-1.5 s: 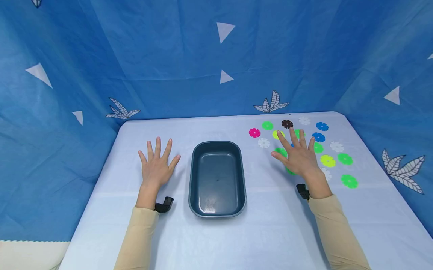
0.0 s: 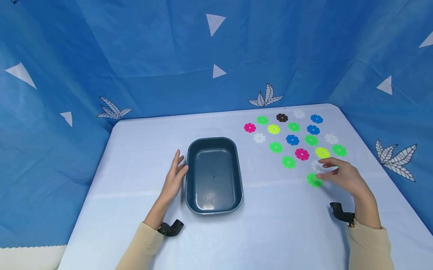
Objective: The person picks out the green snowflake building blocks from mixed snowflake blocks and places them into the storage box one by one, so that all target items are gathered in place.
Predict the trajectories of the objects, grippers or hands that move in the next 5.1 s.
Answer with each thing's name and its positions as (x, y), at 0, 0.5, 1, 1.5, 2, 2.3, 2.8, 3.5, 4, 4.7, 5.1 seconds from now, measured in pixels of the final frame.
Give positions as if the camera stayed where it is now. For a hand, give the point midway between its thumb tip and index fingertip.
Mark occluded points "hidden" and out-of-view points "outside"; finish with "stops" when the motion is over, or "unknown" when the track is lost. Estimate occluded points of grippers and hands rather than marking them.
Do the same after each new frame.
green snowflake block: (315, 180) (315, 180) (314, 179) (315, 179) (294, 159) (260, 145) (218, 146) (204, 156) (202, 158) stops
right hand: (319, 169) (321, 180) (319, 183) (322, 181) (300, 159) (267, 145) (222, 144) (208, 155) (206, 157) (208, 155) (252, 155)

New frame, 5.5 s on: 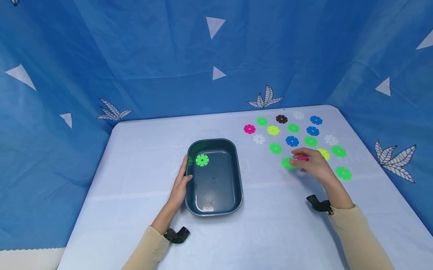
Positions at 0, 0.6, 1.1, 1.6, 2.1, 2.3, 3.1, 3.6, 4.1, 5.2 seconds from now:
green snowflake block: (288, 164) (288, 164) (287, 163) (285, 161) (263, 152) (246, 151) (206, 167) (204, 170) (202, 172) (201, 173)
right hand: (291, 157) (294, 164) (293, 165) (292, 160) (269, 150) (251, 148) (210, 165) (206, 168) stops

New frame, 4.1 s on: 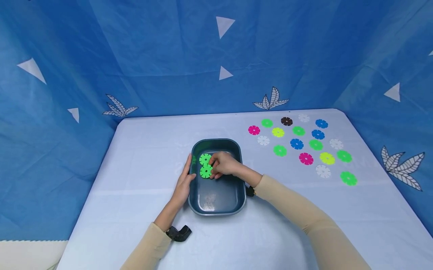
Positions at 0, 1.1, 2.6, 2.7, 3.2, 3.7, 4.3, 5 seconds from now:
green snowflake block: (280, 151) (280, 151) (280, 151) (280, 151) (280, 151) (279, 151) (254, 152) (214, 173)
right hand: (209, 170) (208, 170) (285, 149) (284, 149) (284, 152) (285, 149) (259, 151) (217, 172)

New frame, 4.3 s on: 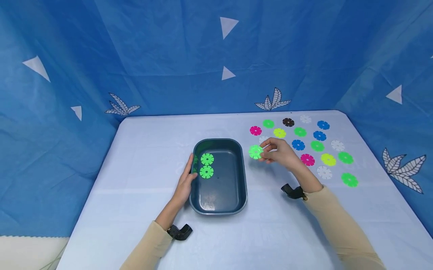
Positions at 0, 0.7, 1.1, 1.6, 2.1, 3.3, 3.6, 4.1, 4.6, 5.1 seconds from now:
green snowflake block: (256, 152) (215, 172) (208, 182) (208, 185) stops
right hand: (261, 151) (219, 171) (211, 182) (211, 184) (210, 184) (260, 125) (273, 115) (274, 122) (272, 124) (275, 121)

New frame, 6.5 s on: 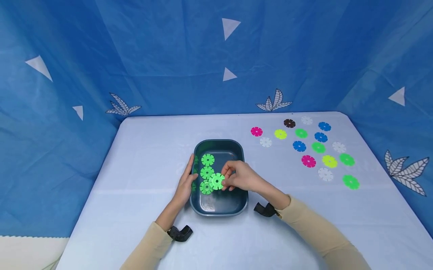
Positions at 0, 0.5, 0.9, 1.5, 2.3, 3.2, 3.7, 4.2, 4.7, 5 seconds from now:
green snowflake block: (217, 181) (210, 199) (209, 202) stops
right hand: (221, 181) (212, 199) (211, 201) (211, 203) (220, 183) (309, 126) (305, 132) (304, 133) (308, 130) (300, 128)

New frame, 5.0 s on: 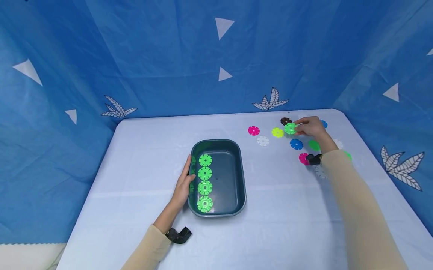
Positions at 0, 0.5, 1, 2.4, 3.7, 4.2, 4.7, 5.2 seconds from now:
green snowflake block: (290, 129) (252, 142) (225, 181) (221, 200) stops
right hand: (297, 126) (256, 139) (225, 177) (223, 197) (228, 177) (298, 136) (322, 141) (321, 145)

